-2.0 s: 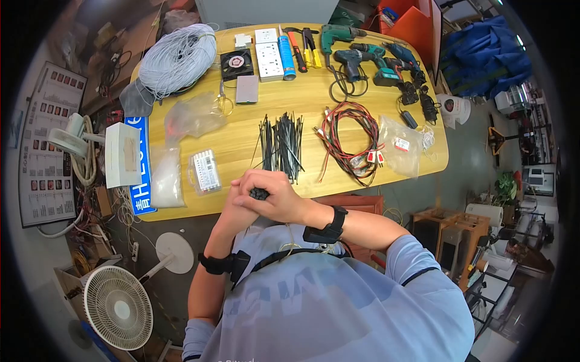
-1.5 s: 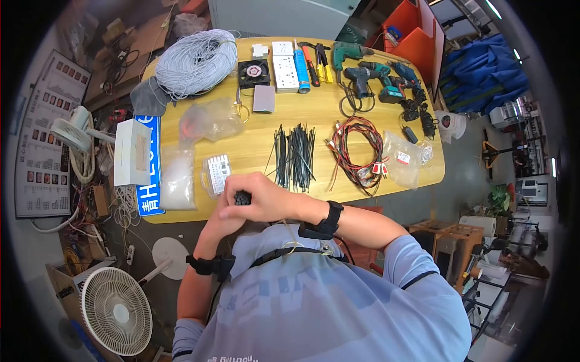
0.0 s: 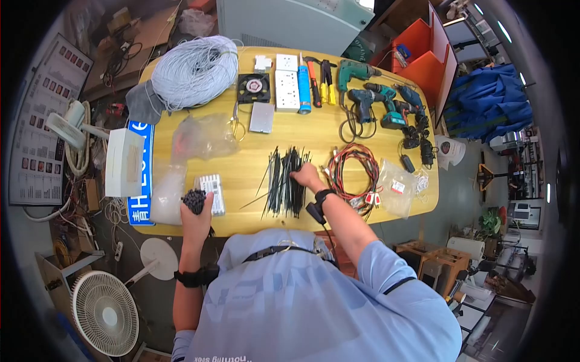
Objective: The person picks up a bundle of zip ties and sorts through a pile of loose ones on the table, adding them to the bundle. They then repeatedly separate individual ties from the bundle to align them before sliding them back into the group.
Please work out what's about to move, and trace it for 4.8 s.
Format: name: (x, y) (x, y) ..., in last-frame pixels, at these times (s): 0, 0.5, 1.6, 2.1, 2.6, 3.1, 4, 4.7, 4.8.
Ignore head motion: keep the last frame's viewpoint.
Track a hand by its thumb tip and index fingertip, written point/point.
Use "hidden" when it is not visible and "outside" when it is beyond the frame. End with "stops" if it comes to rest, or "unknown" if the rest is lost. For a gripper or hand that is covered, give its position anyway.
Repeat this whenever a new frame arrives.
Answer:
thick bundle of black zip ties: (194, 202) (184, 212) (237, 181) (229, 191) (217, 209) (226, 204) (218, 216) (205, 213) (202, 212)
small bunch of black zip ties: hidden (308, 161) (277, 163) (261, 180) (251, 197) (261, 188) (252, 205) (262, 202) (267, 202)
left hand: (209, 195)/(207, 202) (197, 208)/(192, 212) (257, 184)/(253, 180) (253, 196)/(251, 198) (242, 216)/(239, 218) (251, 211)/(248, 209) (242, 222)/(245, 222) (226, 213)/(231, 217) (224, 212)/(230, 216)
right hand: (290, 175)/(300, 173) (303, 168)/(308, 171) (275, 164)/(263, 164) (266, 177)/(261, 179) (270, 179)/(265, 174) (274, 170)/(262, 169) (269, 180)/(257, 172) (302, 164)/(285, 160) (302, 165)/(287, 164)

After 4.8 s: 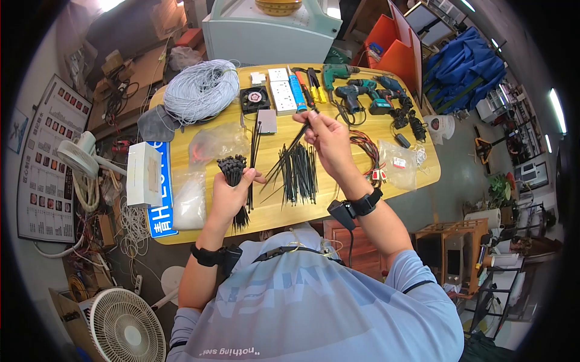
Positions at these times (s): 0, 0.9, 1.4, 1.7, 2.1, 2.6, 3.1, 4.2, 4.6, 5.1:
thick bundle of black zip ties: (233, 175) (241, 176) (244, 177) (241, 178) (245, 180) (241, 181) (240, 183) (226, 179) (234, 182) (234, 184)
small bunch of black zip ties: (288, 150) (293, 145) (296, 135) (295, 133) (295, 136) (293, 132) (298, 131) (308, 154) (273, 190) (276, 187)
left hand: (254, 169)/(257, 176) (259, 172)/(261, 180) (263, 174)/(266, 184) (261, 174)/(265, 180) (261, 177)/(260, 189) (259, 181)/(263, 186) (261, 180)/(260, 195) (238, 161)/(249, 167) (248, 164)/(258, 168) (251, 175)/(258, 181)
right hand: (310, 114)/(299, 117) (299, 121)/(288, 125) (275, 138)/(279, 133) (276, 136)/(278, 134) (273, 143)/(275, 142) (275, 137)/(279, 143) (283, 133)/(279, 138) (291, 141)/(291, 134) (268, 189)/(261, 179) (274, 184)/(260, 168)

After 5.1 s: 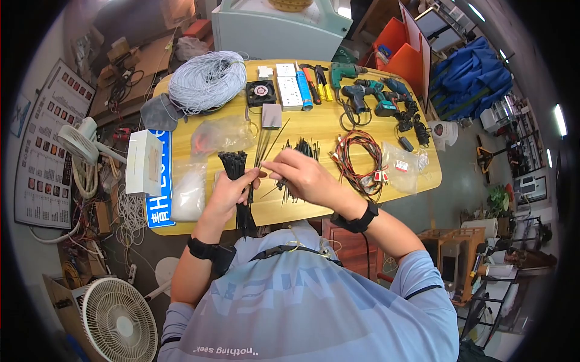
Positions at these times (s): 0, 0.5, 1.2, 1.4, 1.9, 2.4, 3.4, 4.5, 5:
thick bundle of black zip ties: (237, 176) (241, 180) (201, 167) (205, 168) (210, 169) (222, 169) (236, 178) (255, 182) (271, 176)
small bunch of black zip ties: (282, 182) (272, 181) (268, 169) (267, 172) (263, 174) (263, 175) (269, 180) hidden hidden
left hand: (256, 169)/(263, 175) (263, 180)/(263, 184) (221, 154)/(228, 156) (224, 159)/(230, 160) (229, 163)/(236, 167) (241, 163)/(246, 164) (261, 178)/(264, 176) (276, 199)/(271, 178) (282, 181)/(283, 166)
right hand: (279, 179)/(267, 162) (280, 180)/(262, 158) (273, 178)/(288, 176) (269, 183)/(285, 181) (270, 181)/(281, 184) (269, 182)/(283, 185) (263, 189)/(259, 182) (261, 174)/(241, 164) (277, 164)/(260, 152)

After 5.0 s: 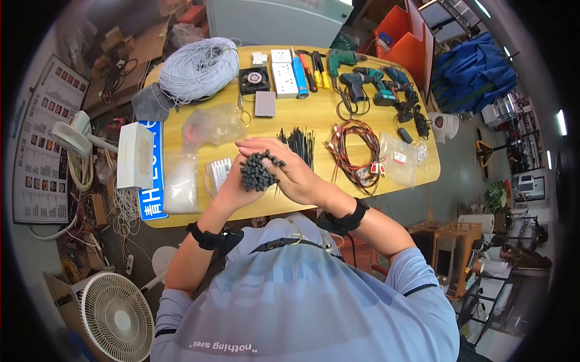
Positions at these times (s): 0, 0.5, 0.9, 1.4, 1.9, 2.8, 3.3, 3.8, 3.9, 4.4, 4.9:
thick bundle of black zip ties: (257, 174) (227, 155) (216, 168) (233, 152) (258, 140) (276, 146) stops
small bunch of black zip ties: hidden hidden hidden (307, 147) (317, 119) (308, 124) stops
left hand: (271, 178)/(271, 161) (249, 144)/(248, 160) (232, 156)/(233, 171) (250, 142)/(250, 156) (280, 139)/(274, 139) (298, 146)/(296, 153) (295, 144)/(294, 144) stops
right hand: (263, 163)/(245, 149) (305, 134)/(303, 133) (301, 155)/(308, 161) (301, 152)/(305, 155) (313, 128)/(319, 135) (323, 111)/(319, 116) (322, 111)/(319, 117) (323, 113)/(321, 116) (324, 111)/(321, 114) (329, 107)/(325, 110) (330, 108)/(327, 114)

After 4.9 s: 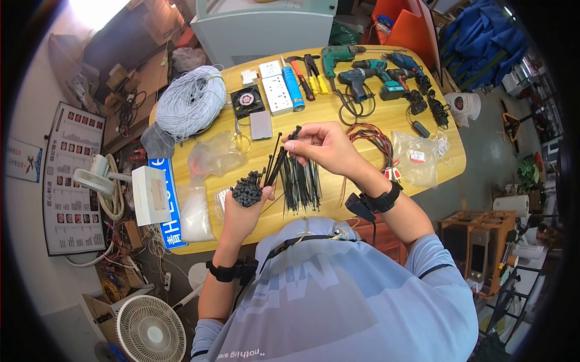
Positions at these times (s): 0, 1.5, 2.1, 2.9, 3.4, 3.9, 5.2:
left hand: (269, 187)/(265, 186) (268, 185)/(271, 183) (267, 183)/(271, 182) (266, 185)/(267, 189) (272, 185)/(270, 186) (267, 184)/(265, 183) (271, 181)/(275, 179)
right hand: (288, 146)/(290, 151) (291, 149)/(287, 151) (285, 152)/(283, 158) (294, 138)/(290, 144) (288, 151)/(289, 158) (291, 146)/(289, 130) (281, 160)/(288, 168)

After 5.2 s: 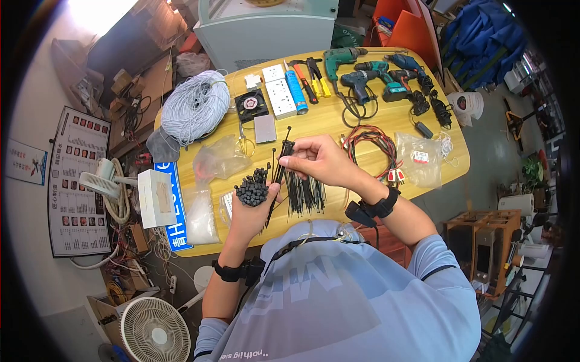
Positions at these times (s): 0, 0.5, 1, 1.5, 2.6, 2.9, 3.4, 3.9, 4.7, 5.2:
thick bundle of black zip ties: (252, 191) (251, 194) (255, 196) (258, 188) (269, 191) (263, 197) hidden hidden (211, 213) (214, 209)
left hand: (274, 183)/(278, 181) (275, 188)/(274, 193) (278, 191)/(276, 195) (282, 185)/(281, 187) (291, 190)/(287, 184) (288, 193)/(284, 193) (275, 210)/(271, 201) (255, 208)/(248, 201) (224, 205)/(223, 211) (227, 201)/(226, 206)
right hand: (283, 162)/(291, 169) (289, 150)/(294, 157) (294, 144)/(296, 151) (287, 159)/(294, 167) (287, 182)/(283, 174) (288, 196)/(279, 183) (240, 224)/(224, 209) (216, 234)/(209, 215) (304, 171)/(311, 173) (304, 170)/(312, 171)

